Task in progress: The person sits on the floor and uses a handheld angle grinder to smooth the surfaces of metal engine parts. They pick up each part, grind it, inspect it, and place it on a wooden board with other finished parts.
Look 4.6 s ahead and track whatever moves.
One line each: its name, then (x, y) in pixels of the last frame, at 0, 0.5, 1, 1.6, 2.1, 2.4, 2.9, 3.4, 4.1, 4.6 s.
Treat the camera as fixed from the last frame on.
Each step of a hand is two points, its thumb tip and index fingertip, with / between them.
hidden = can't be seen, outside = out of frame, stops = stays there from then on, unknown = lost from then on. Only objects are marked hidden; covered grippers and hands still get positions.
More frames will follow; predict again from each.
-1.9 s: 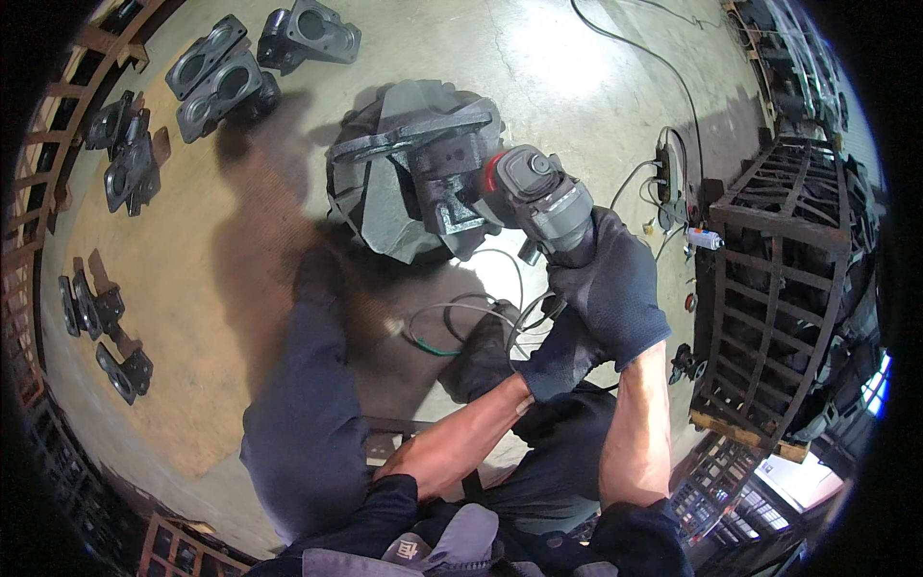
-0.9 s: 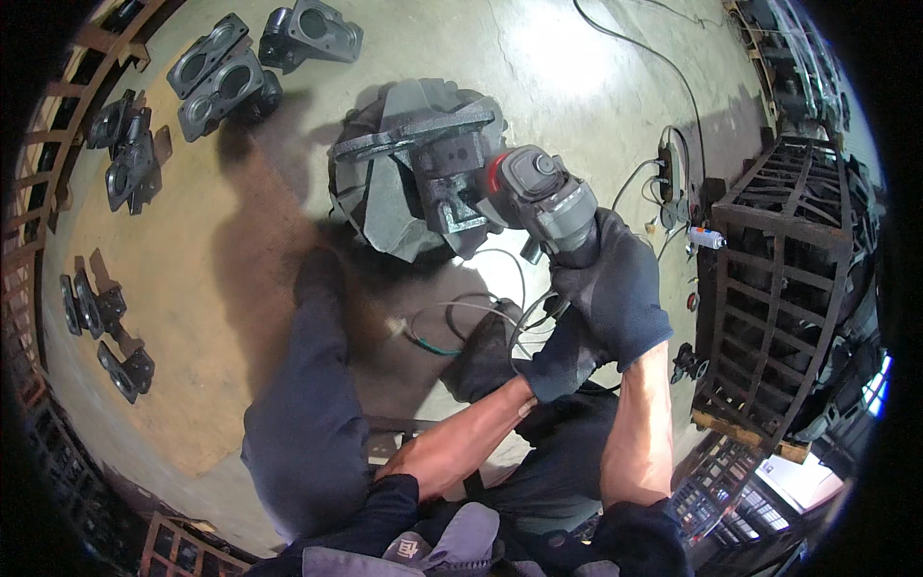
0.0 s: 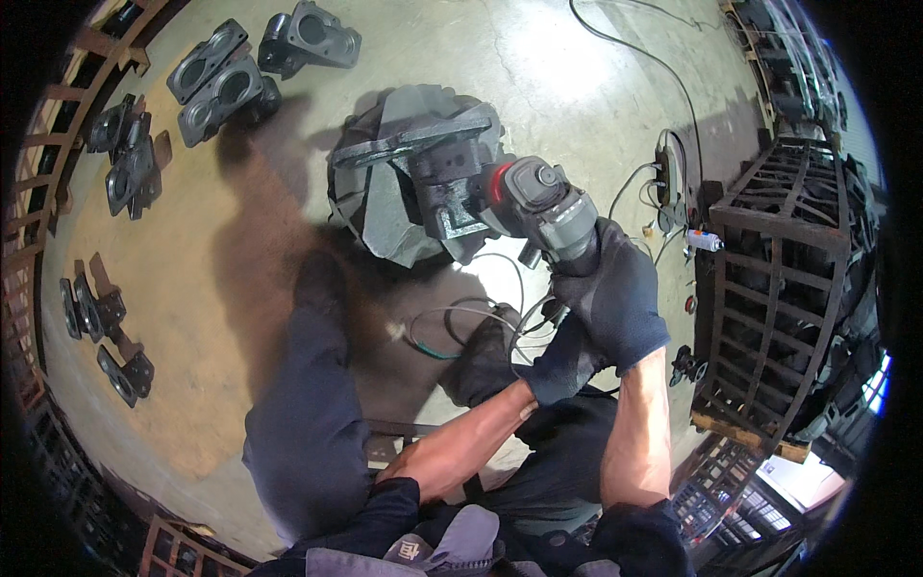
angle grinder with red disc: (570, 241) (578, 251) (587, 246) (563, 238) (558, 238) (600, 259) (669, 272) (605, 268) (531, 207) (505, 192)
dark cast metal housing with flange: (440, 173) (440, 173) (440, 173) (440, 173) (440, 173) (440, 173) (440, 173) (440, 173) (418, 170) (413, 177)
left hand: (621, 350)/(618, 317) (626, 358)/(622, 314) (624, 350)/(626, 321) (617, 339)/(614, 304) (608, 335)/(608, 301) (625, 357)/(630, 326) (656, 376)/(661, 329) (577, 213)/(572, 179) (409, 146)/(422, 113) (397, 143)/(412, 114)
right hand: (563, 279)/(583, 239) (575, 286)/(594, 246) (578, 281)/(594, 248) (559, 273)/(577, 236) (555, 274)/(574, 238) (589, 296)/(607, 265) (655, 306)/(670, 276) (607, 271)/(599, 255) (541, 191)/(521, 184) (509, 187)/(502, 195)

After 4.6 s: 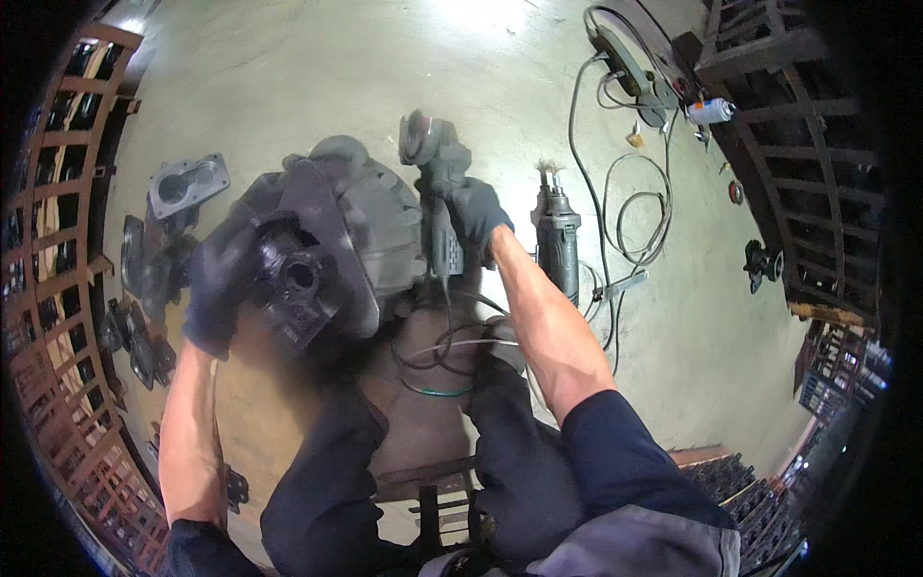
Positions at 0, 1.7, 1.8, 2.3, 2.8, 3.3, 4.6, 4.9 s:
angle grinder with red disc: (444, 195) (463, 207) stops
dark cast metal housing with flange: (291, 274) (297, 288) (295, 290) (299, 294) (297, 293) (295, 298) (296, 278) (295, 281)
short metal cylinder: hidden (281, 297) (279, 296) (275, 298) (290, 285) hidden (498, 254) (329, 266)
left hand: (254, 260)/(250, 225) (280, 202)/(290, 208) (279, 204)/(289, 208) (278, 217)/(296, 207) (285, 203)/(288, 204) (274, 209)/(277, 205) (271, 195)/(281, 202) (273, 206)/(287, 205)
right hand: (438, 192)/(445, 198) (337, 277)/(323, 232) (331, 273)/(316, 228) (322, 273)/(330, 241) (331, 267)/(337, 231) (319, 269)/(327, 241) (523, 242)/(516, 236) (342, 264)/(366, 215)

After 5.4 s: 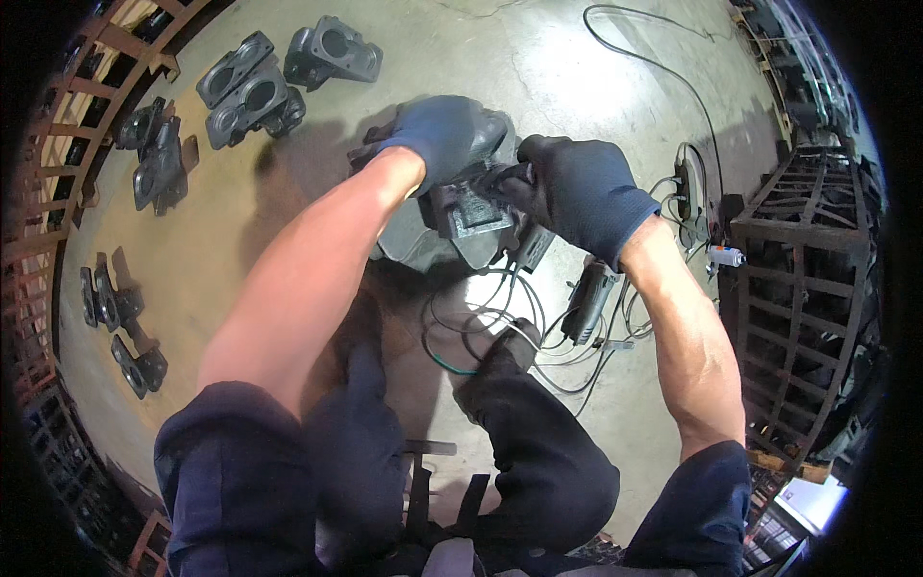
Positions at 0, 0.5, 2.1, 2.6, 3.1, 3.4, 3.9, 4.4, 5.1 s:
short metal cylinder: (512, 179) hidden (563, 264) (563, 264) hidden hidden hidden hidden hidden
left hand: (501, 128)/(477, 129) (496, 126)/(474, 129) (481, 225)/(464, 216) unknown
right hand: (514, 184)/(535, 167) (515, 189)/(528, 173) (567, 308)/(565, 305) (713, 540)/(812, 276) unknown

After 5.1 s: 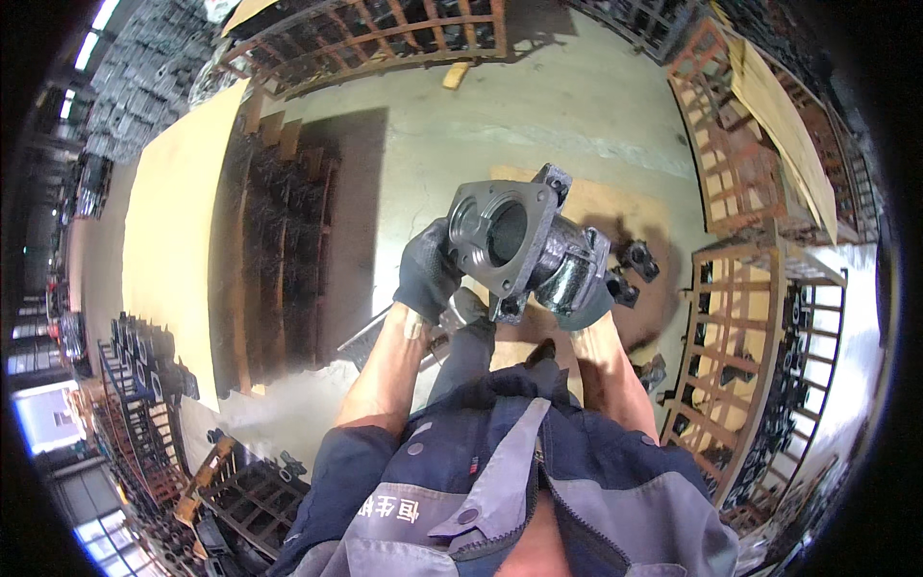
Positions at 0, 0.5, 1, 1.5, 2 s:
dark cast metal housing with flange: (526, 245) (409, 182) (354, 146) (270, 146) (191, 218)
left hand: (465, 247)/(465, 227) (362, 216)/(356, 198) (302, 185)/(291, 164) (202, 191)/(210, 191) (169, 242)/(178, 235)
right hand: (530, 257)/(531, 241) (437, 163)/(423, 168) (370, 135)/(364, 139) (300, 141)/(297, 144) (195, 184)/(197, 191)

